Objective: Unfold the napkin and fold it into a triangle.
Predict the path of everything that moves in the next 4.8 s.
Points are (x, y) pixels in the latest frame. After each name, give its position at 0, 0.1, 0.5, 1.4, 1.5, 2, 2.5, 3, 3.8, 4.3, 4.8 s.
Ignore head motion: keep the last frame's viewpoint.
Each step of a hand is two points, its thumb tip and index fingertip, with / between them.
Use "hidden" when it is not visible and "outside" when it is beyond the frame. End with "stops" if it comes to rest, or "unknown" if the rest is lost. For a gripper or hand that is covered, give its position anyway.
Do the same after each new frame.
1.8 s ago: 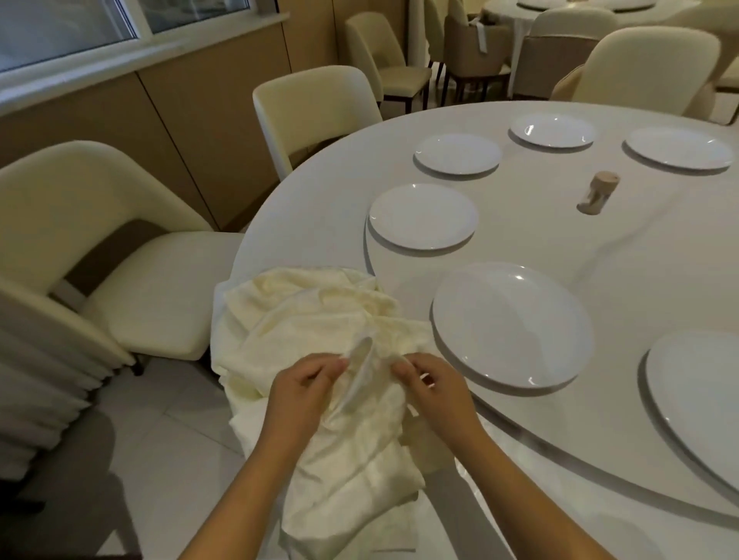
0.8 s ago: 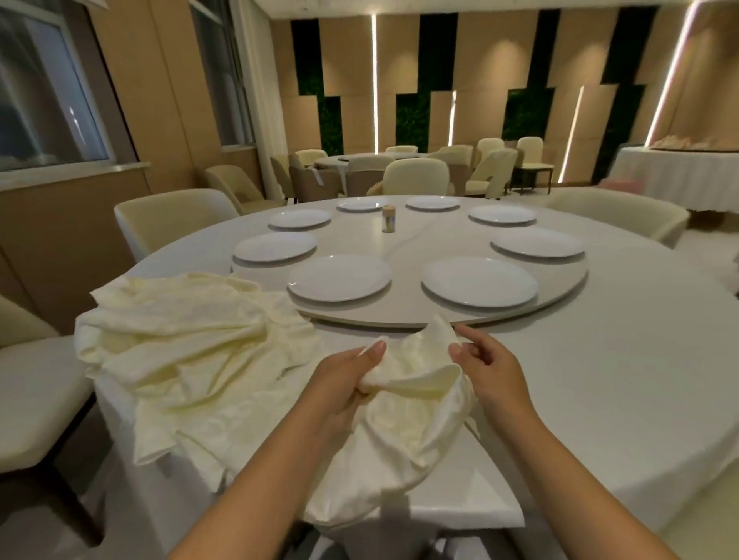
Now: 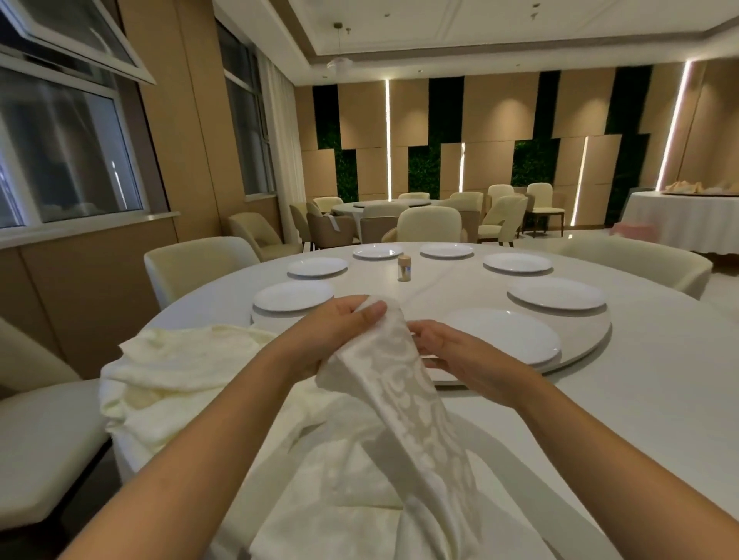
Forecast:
cream patterned cloth napkin: (381, 445) (377, 445) (375, 427) (363, 331) (373, 324) (380, 370) (398, 383) (402, 406) (417, 470) (427, 515) (422, 473)
left hand: (390, 301)/(398, 318) (386, 309)/(395, 320) (366, 362)/(375, 366) (249, 56)/(274, 113) outside/(257, 56) (326, 229)/(328, 255) (367, 300)/(365, 314) (390, 357)/(392, 360) (385, 547)/(398, 499) (371, 476)/(324, 474) (412, 506)/(415, 496)
right hand: (412, 326)/(388, 332) (399, 327)/(373, 333) (407, 297)/(406, 314) (505, 56)/(490, 111) outside/(498, 59) (436, 220)/(445, 229) (439, 303)/(446, 315) (425, 352)/(425, 352) (459, 548)/(451, 518) (477, 484)/(502, 499) (450, 531)/(443, 499)

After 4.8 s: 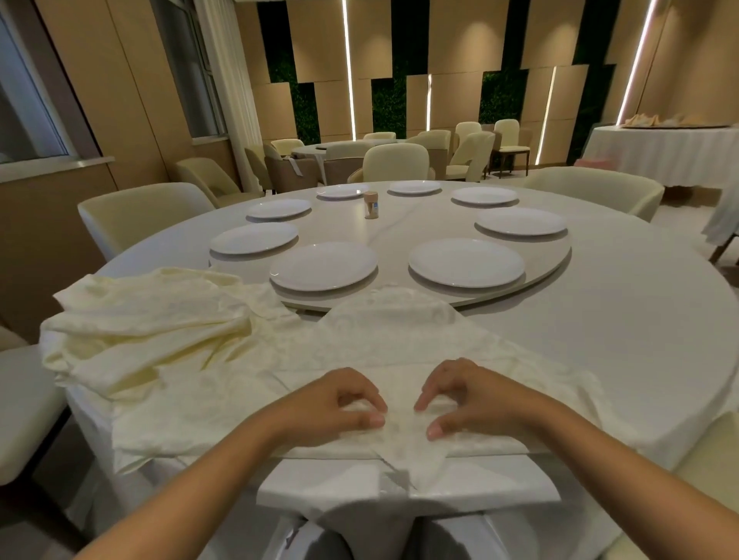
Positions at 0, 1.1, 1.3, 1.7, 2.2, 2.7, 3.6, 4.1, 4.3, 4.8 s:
cream patterned cloth napkin: (393, 387) (391, 351) (394, 349) (391, 344) (390, 334) (387, 326) (398, 367) (381, 365) (381, 365) (401, 373)
left hand: (385, 419)/(388, 410) (367, 293)/(353, 307) (372, 294)/(367, 302) (380, 289)/(369, 275) (385, 269)/(374, 243) (380, 259)/(380, 257) (405, 325)/(406, 313) (423, 384)/(415, 348) (430, 376)/(414, 347) (513, 397)/(493, 356)
right hand: (422, 436)/(414, 409) (418, 297)/(427, 292) (422, 293)/(428, 303) (411, 287)/(417, 291) (401, 273)/(408, 274) (399, 257)/(401, 260) (425, 318)/(416, 311) (511, 378)/(502, 352) (540, 375)/(528, 360) (599, 385)/(630, 378)

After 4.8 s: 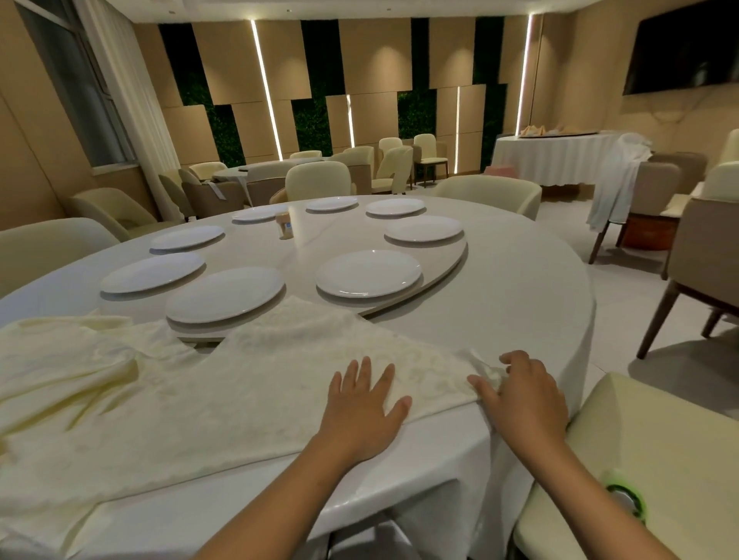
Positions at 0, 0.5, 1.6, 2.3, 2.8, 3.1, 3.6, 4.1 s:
cream patterned cloth napkin: (289, 393) (305, 386) (304, 385) (302, 386) (299, 385) (298, 384) (291, 381) (291, 381)
left hand: (405, 396)/(389, 360) (403, 396)/(391, 358) (416, 398)/(393, 356) (409, 397)/(392, 360) (406, 393)/(393, 357) (408, 388)/(395, 352) (422, 398)/(409, 357) (377, 371)/(374, 345)
right hand: (475, 371)/(501, 360) (488, 330)/(486, 342) (515, 356)/(515, 352) (511, 338)/(506, 353) (496, 351)/(505, 362) (494, 351)/(505, 359) (452, 378)/(448, 351) (405, 366)/(399, 338)

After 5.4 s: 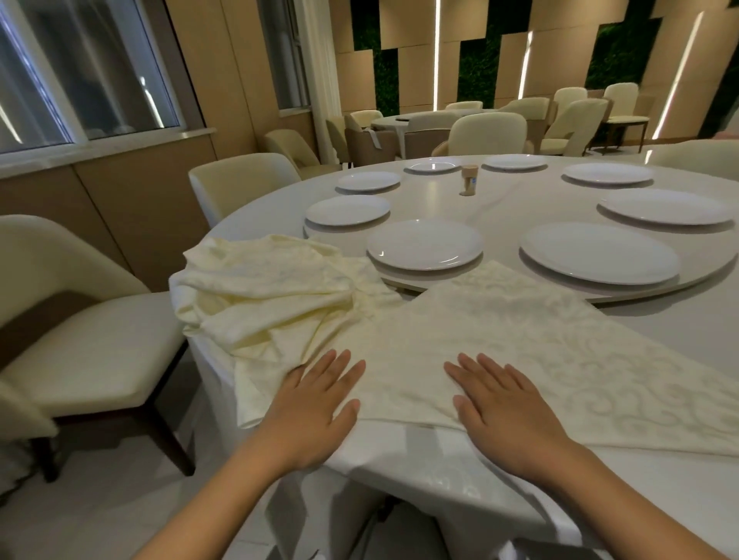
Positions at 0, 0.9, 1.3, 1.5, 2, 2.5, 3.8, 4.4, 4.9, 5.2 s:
cream patterned cloth napkin: (502, 358) (494, 359) (504, 387) (497, 381) (511, 374) (515, 374) (524, 374) (524, 374) (534, 380) (541, 385)
left hand: (354, 402)/(367, 352) (271, 355)/(269, 354) (333, 284)/(342, 296) (399, 249)/(408, 263) (452, 282)/(436, 287) (445, 245)/(438, 267) (457, 383)/(452, 344) (450, 372)/(452, 338) (611, 501)/(583, 470) (579, 492)/(561, 490)
right hand: (459, 386)/(446, 350) (415, 416)/(410, 421) (463, 452)/(469, 474) (470, 392)/(465, 425) (484, 366)/(483, 343) (494, 363)/(471, 348) (483, 394)/(475, 362) (517, 423)/(503, 370) (615, 476)/(601, 469) (627, 498)/(616, 487)

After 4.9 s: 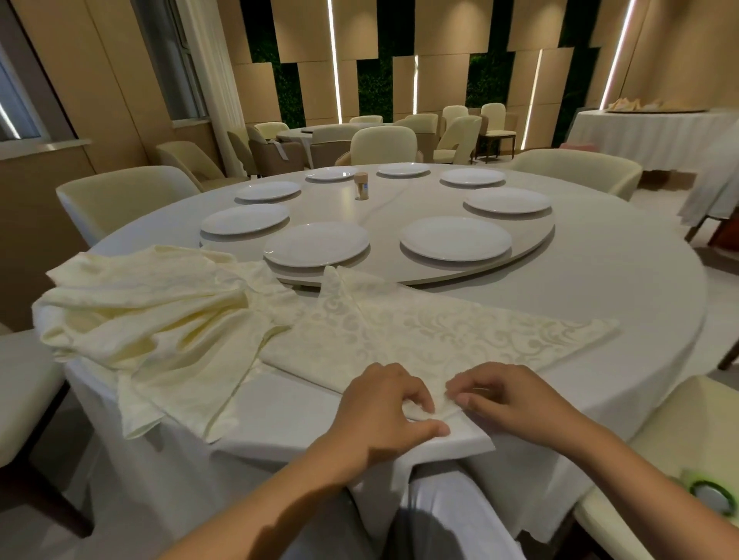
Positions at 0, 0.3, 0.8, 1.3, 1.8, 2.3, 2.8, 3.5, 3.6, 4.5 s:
cream patterned cloth napkin: (398, 341) (403, 343) (405, 357) (389, 350) (361, 351) (376, 348) (373, 357) (368, 345) stops
left hand: (450, 417)/(434, 402) (428, 417)/(418, 419) (418, 439)/(400, 422) (407, 404)/(394, 427) (386, 397)/(388, 380) (389, 366)/(383, 369) (369, 332)/(367, 341) (404, 395)/(393, 344) (403, 395)/(392, 344) (341, 423)/(352, 405)
right hand: (455, 399)/(443, 396) (463, 414)/(457, 408) (444, 408)/(440, 413) (443, 354)/(454, 350) (370, 356)/(374, 345) (386, 271)/(388, 259) (371, 287)/(375, 277) (407, 366)/(392, 339) (413, 364)/(399, 332) (406, 400)/(399, 396)

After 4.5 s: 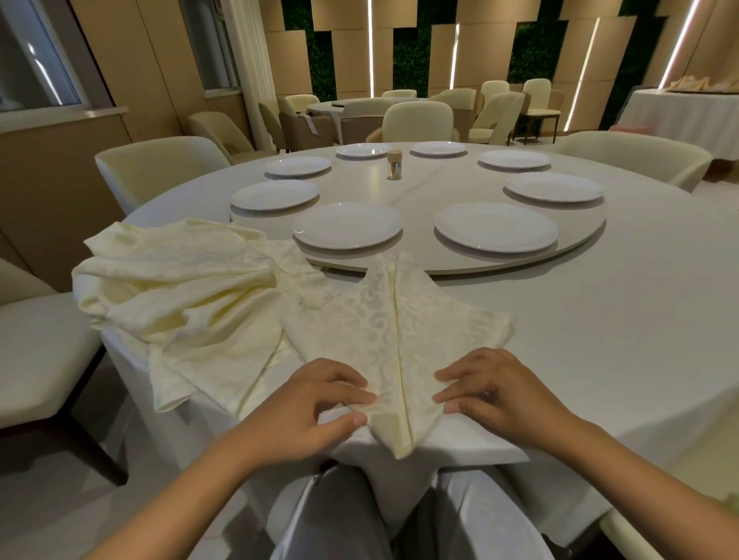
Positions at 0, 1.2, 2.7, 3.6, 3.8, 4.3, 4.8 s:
cream patterned cloth napkin: (397, 341) (421, 353) (421, 387) (424, 384) (427, 385) (418, 336) (421, 366)
left hand: (370, 418)/(381, 399) (385, 280)/(393, 291) (429, 337)/(412, 300) (352, 324)/(341, 309) (356, 328)/(339, 325) (343, 305)/(348, 307) (354, 341)/(357, 332)
right hand: (439, 400)/(430, 394) (476, 267)/(482, 290) (429, 309)/(418, 289) (499, 315)/(494, 305) (499, 332)/(501, 336) (501, 303)/(494, 305) (496, 334)/(493, 327)

